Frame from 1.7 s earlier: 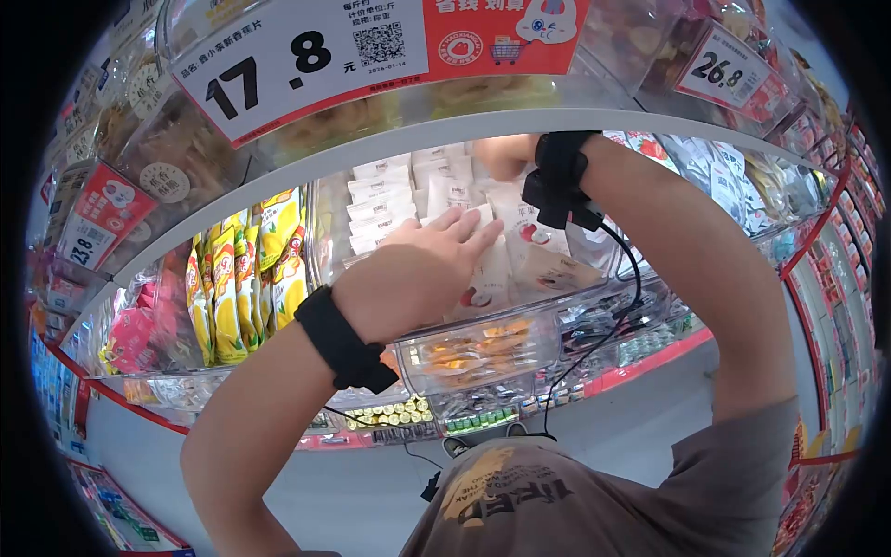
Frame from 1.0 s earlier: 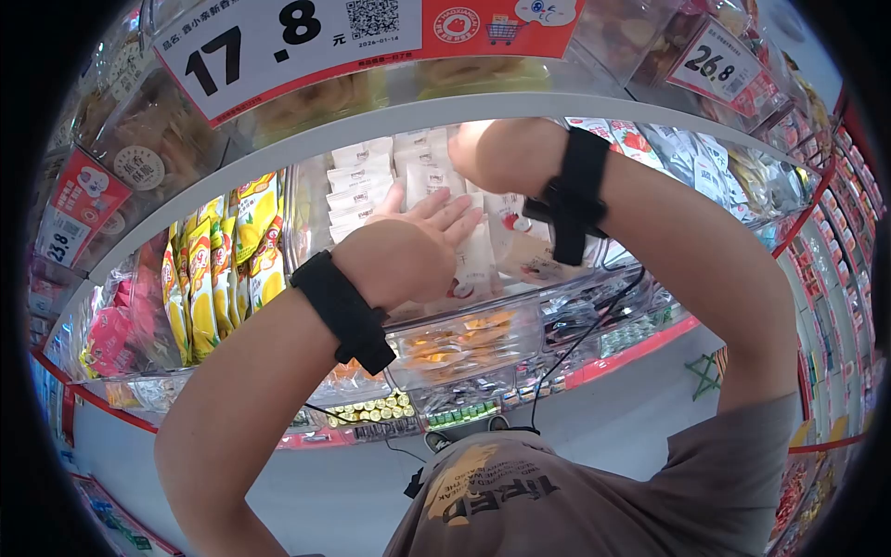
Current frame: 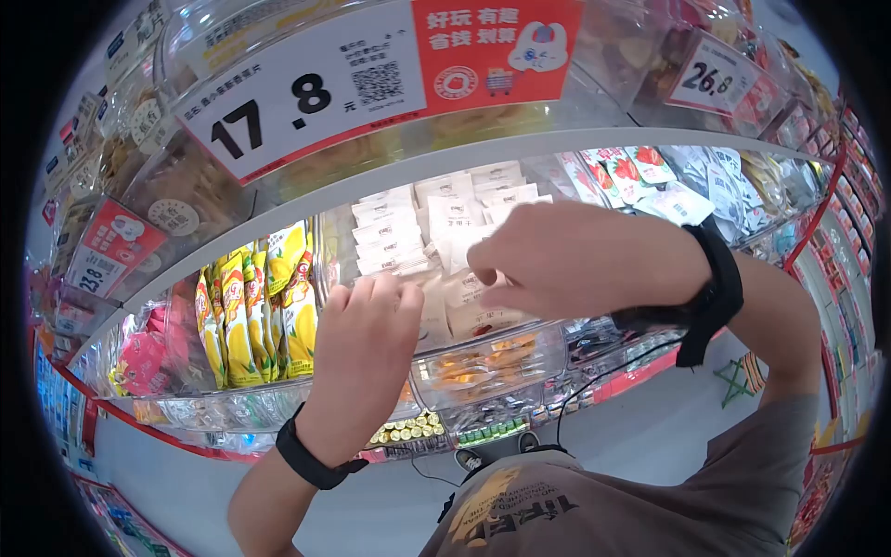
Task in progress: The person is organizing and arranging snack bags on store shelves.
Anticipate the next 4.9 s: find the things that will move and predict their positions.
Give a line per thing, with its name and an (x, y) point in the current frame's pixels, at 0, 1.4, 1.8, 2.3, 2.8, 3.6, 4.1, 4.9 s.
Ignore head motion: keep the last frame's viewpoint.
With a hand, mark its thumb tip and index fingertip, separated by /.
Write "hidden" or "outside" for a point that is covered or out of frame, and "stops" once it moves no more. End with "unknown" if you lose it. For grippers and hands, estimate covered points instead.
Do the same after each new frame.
cream dried apple bag: hidden hidden hidden hidden (483, 232) (422, 214) (445, 217) (441, 224)
left hand: (399, 326)/(405, 304) (431, 316)/(422, 303) (429, 319)/(421, 303) (434, 315)/(426, 297) (463, 325)/(457, 295) (467, 324)/(459, 286) (495, 313)/(477, 273) (487, 318)/(480, 283)
right hand: (502, 283)/(508, 264) (428, 168)/(427, 171) (419, 168)/(418, 172) (447, 164)/(442, 168) (560, 213)/(543, 202) (454, 221)/(452, 210) (480, 211)/(478, 204) unknown

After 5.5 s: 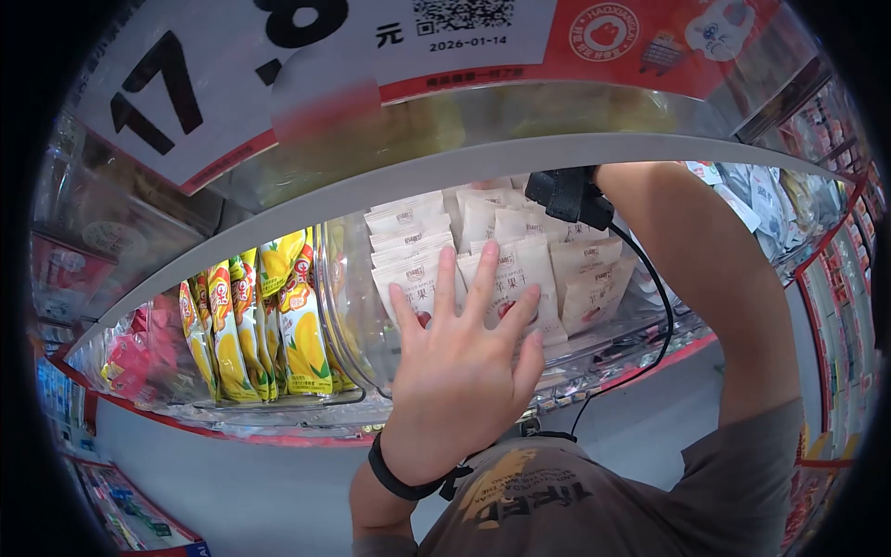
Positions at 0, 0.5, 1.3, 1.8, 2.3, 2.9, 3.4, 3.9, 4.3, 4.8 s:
left hand: (528, 341)/(523, 295) (527, 340)/(522, 294) (528, 339)/(524, 294) (526, 338)/(527, 296) (527, 338)/(525, 296) (528, 343)/(530, 308) (528, 344)/(527, 313) (526, 343)/(518, 318) (531, 347)/(516, 322) (649, 358)/(597, 312)

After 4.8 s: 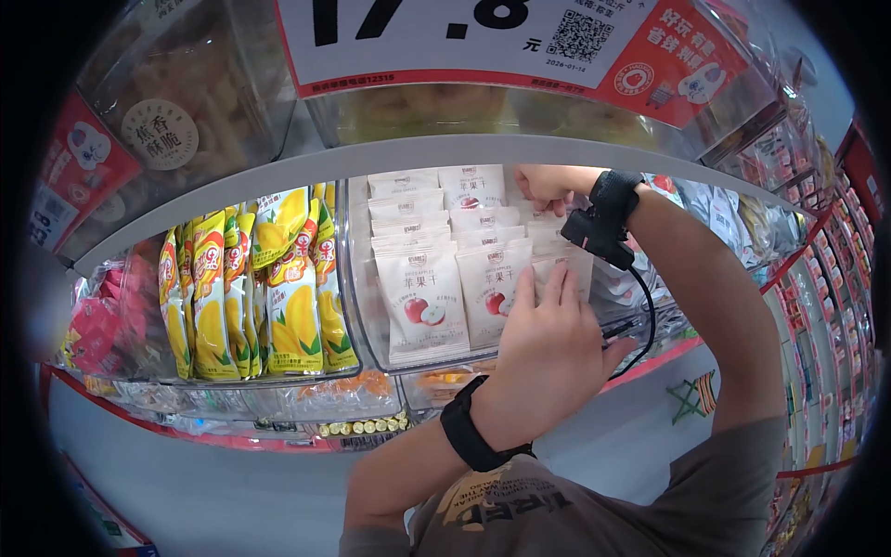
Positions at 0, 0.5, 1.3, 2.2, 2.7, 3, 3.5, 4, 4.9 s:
left hand: (624, 341)/(576, 304) (617, 340)/(570, 310) (610, 344)/(572, 313) (608, 340)/(576, 300) (607, 343)/(576, 304) (608, 344)/(579, 303) (545, 414)/(520, 361) (499, 317)/(465, 276) (535, 314)/(498, 278)
right hand: (540, 198)/(535, 193) (513, 184)/(513, 180) (446, 142)/(444, 142) (425, 143)/(421, 137) (424, 170)/(415, 157) (405, 196)/(400, 187) (576, 263)/(567, 235) (548, 363)/(564, 292) (548, 361)/(553, 295)

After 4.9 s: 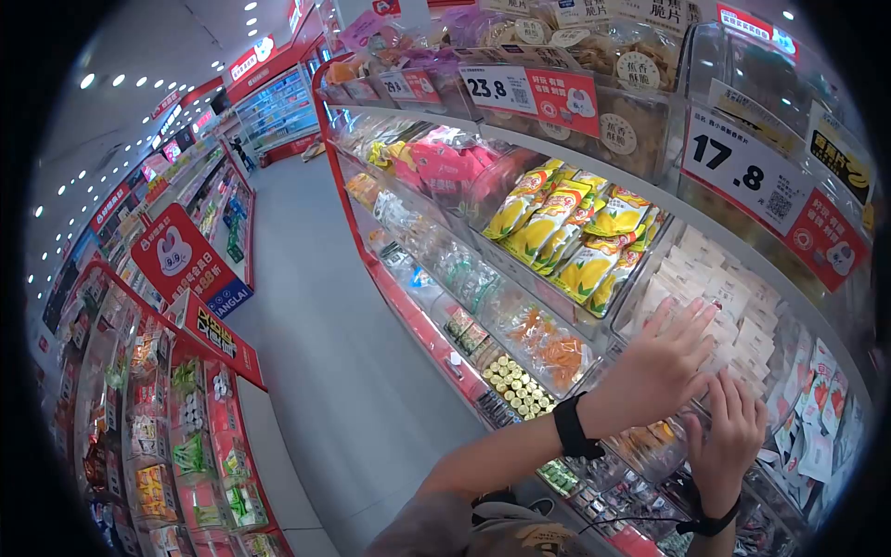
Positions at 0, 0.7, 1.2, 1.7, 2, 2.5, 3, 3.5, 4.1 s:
white dried strawberry bag: (819, 452) (819, 452) (819, 452) (815, 456) (828, 447) (836, 455) (823, 466) (830, 423) (821, 401)
left hand: (704, 376)/(703, 339) (703, 374)/(715, 344) (738, 418)/(750, 401) (799, 471)/(821, 435) (806, 464)/(815, 443) (823, 472)/(823, 460) (813, 475)/(820, 458) (830, 443)/(829, 421) (817, 418)/(822, 392)
right hand: (684, 415)/(720, 379) (741, 502)/(761, 483) (783, 520)/(804, 501) (810, 483)/(829, 445) unknown

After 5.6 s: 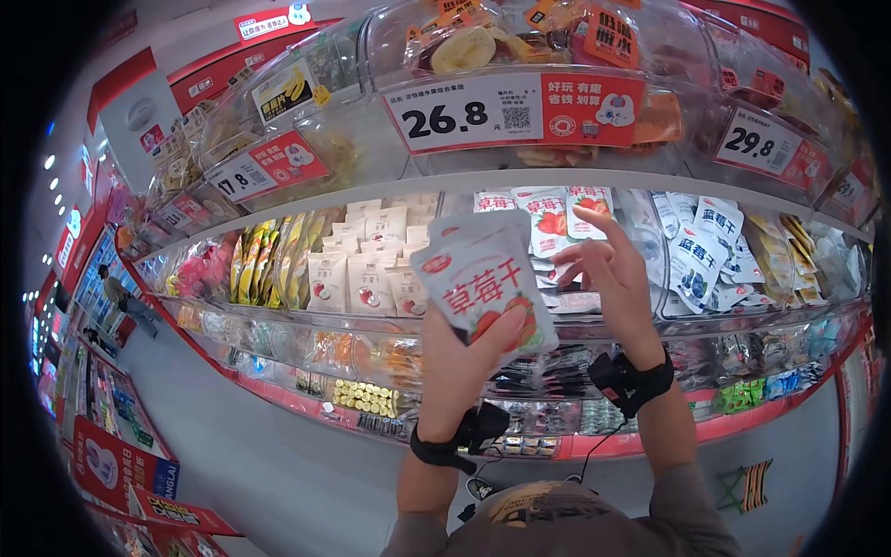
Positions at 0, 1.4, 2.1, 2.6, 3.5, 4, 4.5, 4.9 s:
white dried strawberry bag: (480, 285) (415, 236) stops
white dried strawberry bag: (484, 295) (409, 234) (409, 234) (409, 234) (409, 234) hidden hidden hidden
small stack of dried strawberry bags: hidden (526, 303) (531, 307) (536, 295) (542, 273) (383, 263) (386, 230) (397, 229)
left hand: (508, 308)/(476, 276) (514, 298)/(519, 276) (521, 306)/(519, 284) (522, 312)/(519, 267) (503, 329)/(525, 301) (361, 311)/(358, 282) (373, 259)/(372, 213) (553, 318)/(547, 269)
right hand: (570, 252)/(570, 218) (533, 308)/(541, 299) (542, 304)/(548, 300) (557, 270)/(563, 268) (602, 231)/(603, 231) (593, 237)/(595, 243) (590, 238)/(590, 243) (616, 226)/(591, 241)

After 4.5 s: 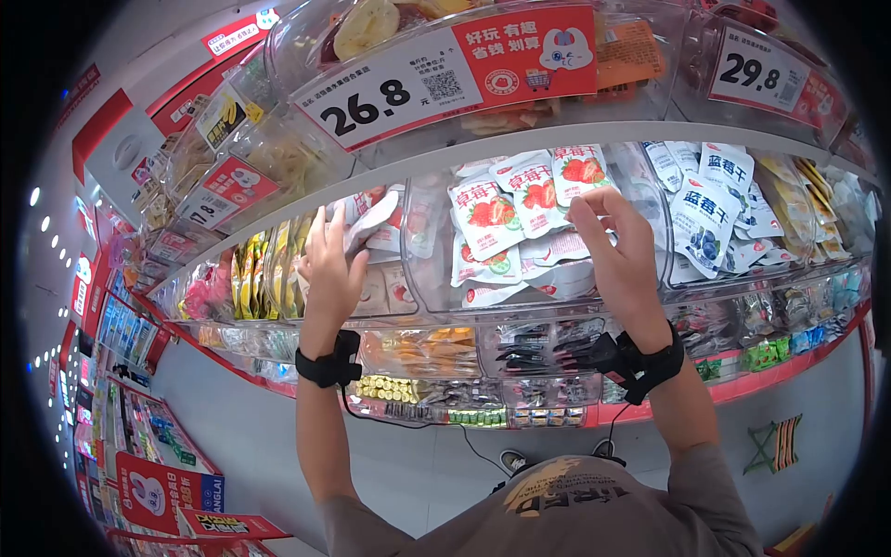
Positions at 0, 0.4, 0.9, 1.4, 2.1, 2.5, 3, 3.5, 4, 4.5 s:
bunch of dried strawberry bags: (560, 276) (560, 276) (584, 263) (564, 270) (574, 267) (567, 270) (577, 238) (616, 266) (605, 262) (483, 272)
left hand: (353, 257)/(342, 212) (536, 305)/(524, 249) (572, 285)/(571, 264) (539, 261)/(544, 244) (548, 295)/(578, 255) (531, 288)/(566, 258) (506, 287)/(541, 235) (521, 316)/(587, 276) (563, 347)/(604, 323) (451, 365)/(475, 340)
right hand: (570, 207)/(574, 212) (598, 190)/(574, 209) (628, 193)/(598, 204) (614, 195)/(595, 207) (602, 201)/(586, 212) (605, 203)/(590, 209) (655, 236)/(658, 203) (700, 305)/(716, 195) (701, 350)/(716, 247) (555, 317)/(568, 243)

